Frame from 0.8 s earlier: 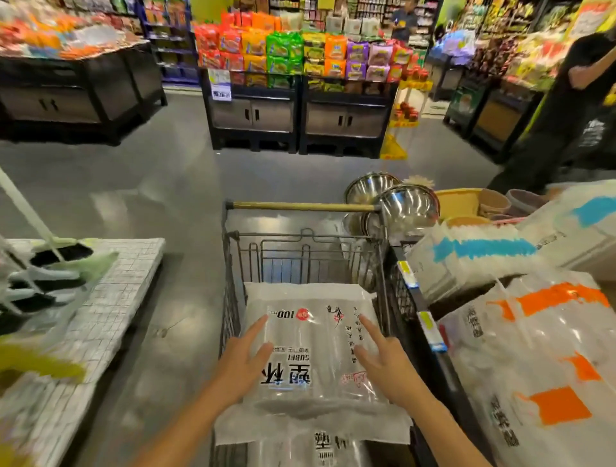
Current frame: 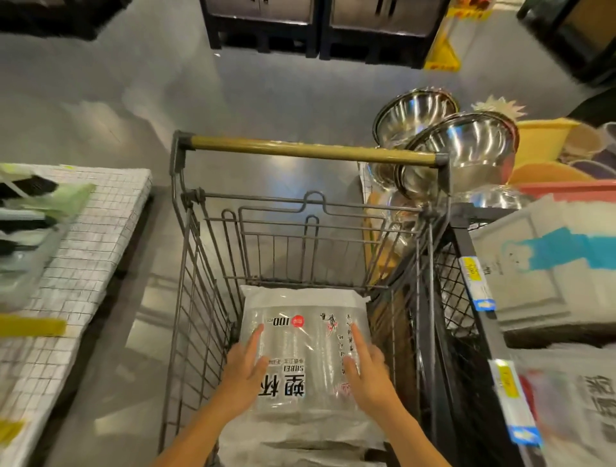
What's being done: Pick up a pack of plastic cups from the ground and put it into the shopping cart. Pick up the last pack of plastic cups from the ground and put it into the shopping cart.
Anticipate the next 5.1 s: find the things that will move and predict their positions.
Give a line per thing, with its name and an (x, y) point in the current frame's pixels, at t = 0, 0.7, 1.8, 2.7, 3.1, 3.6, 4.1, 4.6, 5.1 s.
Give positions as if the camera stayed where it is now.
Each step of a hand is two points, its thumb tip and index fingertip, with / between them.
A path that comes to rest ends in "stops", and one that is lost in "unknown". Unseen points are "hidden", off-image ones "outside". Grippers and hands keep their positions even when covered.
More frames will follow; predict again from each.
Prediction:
left hand: (267, 353)/(264, 322) outside unknown
right hand: (344, 353)/(350, 320) (208, 455)/(228, 404) unknown

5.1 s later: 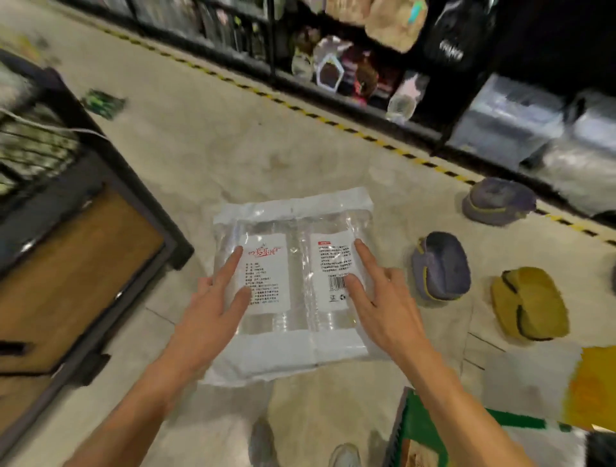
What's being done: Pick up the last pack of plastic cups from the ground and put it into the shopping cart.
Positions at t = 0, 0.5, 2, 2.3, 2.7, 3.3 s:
clear pack of plastic cups: (295, 284) outside hidden hidden hidden hidden
right hand: (346, 272)/(357, 235) outside unknown

